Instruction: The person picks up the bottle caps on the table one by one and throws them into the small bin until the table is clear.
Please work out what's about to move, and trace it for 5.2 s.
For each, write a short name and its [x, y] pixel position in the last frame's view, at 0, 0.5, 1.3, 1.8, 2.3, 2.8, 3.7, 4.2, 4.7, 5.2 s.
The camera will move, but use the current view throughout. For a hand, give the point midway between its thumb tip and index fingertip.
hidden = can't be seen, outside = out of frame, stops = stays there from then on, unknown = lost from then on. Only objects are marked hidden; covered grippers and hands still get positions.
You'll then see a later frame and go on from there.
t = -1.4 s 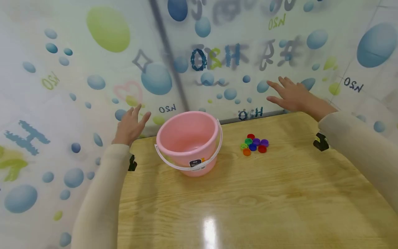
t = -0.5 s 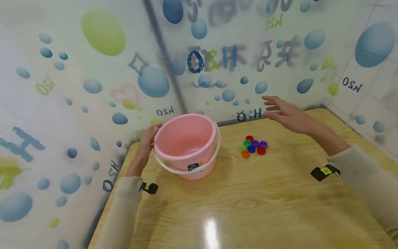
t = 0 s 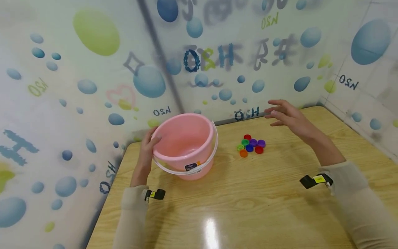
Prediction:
pink plastic bucket: [185, 147] [184, 146] [188, 148] [191, 153] [191, 161] [191, 165] stops
left hand: [155, 131] [154, 136] [158, 138] [161, 142] [161, 150] stops
right hand: [267, 108] [265, 113] [268, 115] [269, 115] [268, 117] [266, 119] [265, 123] [265, 124] [262, 129] [260, 135]

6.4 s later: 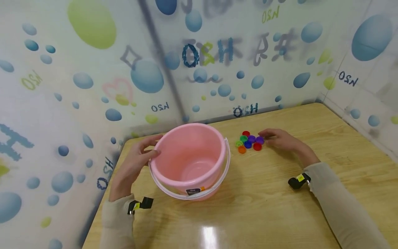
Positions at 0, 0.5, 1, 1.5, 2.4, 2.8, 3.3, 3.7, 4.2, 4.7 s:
purple bottle cap: [260, 140] [259, 140] [261, 140] [264, 140] [266, 135] [263, 130] [258, 128] [255, 127] [250, 129] [245, 130]
right hand: [259, 138] [259, 140] [261, 141] [261, 143] [260, 135] [258, 130] [253, 129] [250, 130] [246, 131] [242, 132]

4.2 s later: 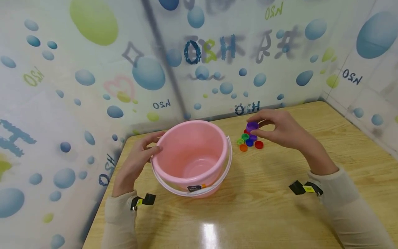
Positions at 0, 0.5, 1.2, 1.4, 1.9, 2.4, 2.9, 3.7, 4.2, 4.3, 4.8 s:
purple bottle cap: [252, 127] [248, 127] [239, 127] [236, 127] [232, 128] [229, 128] [222, 129] [211, 133] [209, 134] [208, 134] [206, 136]
right hand: [248, 129] [245, 130] [234, 129] [232, 129] [228, 131] [225, 131] [218, 132] [206, 134] [204, 135] [203, 135] [201, 137]

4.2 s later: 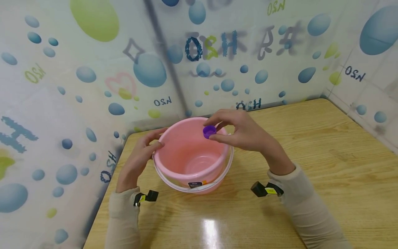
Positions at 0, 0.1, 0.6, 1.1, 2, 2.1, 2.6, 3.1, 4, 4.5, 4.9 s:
purple bottle cap: [210, 131] [209, 132] [207, 133] [206, 134] [206, 132] [207, 131] [205, 133] [204, 133] [213, 160] stops

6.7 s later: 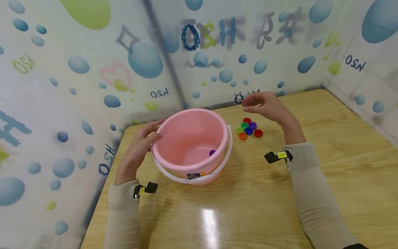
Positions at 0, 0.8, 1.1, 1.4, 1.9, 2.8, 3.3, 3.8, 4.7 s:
red bottle cap: [258, 133] [258, 133] [258, 133] [258, 134] [258, 134] [260, 132] [260, 127] [262, 123] [262, 112]
right hand: [241, 106] [254, 125] [254, 129] [253, 131] [254, 134] [256, 132] [256, 127] [257, 123] [258, 112]

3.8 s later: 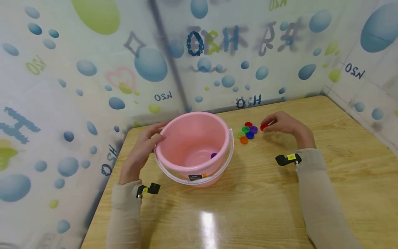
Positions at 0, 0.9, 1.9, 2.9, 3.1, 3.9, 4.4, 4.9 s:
red bottle cap: [264, 127] [264, 115] [259, 104] [252, 102] [248, 105] [238, 109] [232, 112] [229, 115]
right hand: [259, 127] [259, 116] [253, 105] [248, 104] [244, 107] [235, 112] [230, 115] [226, 118]

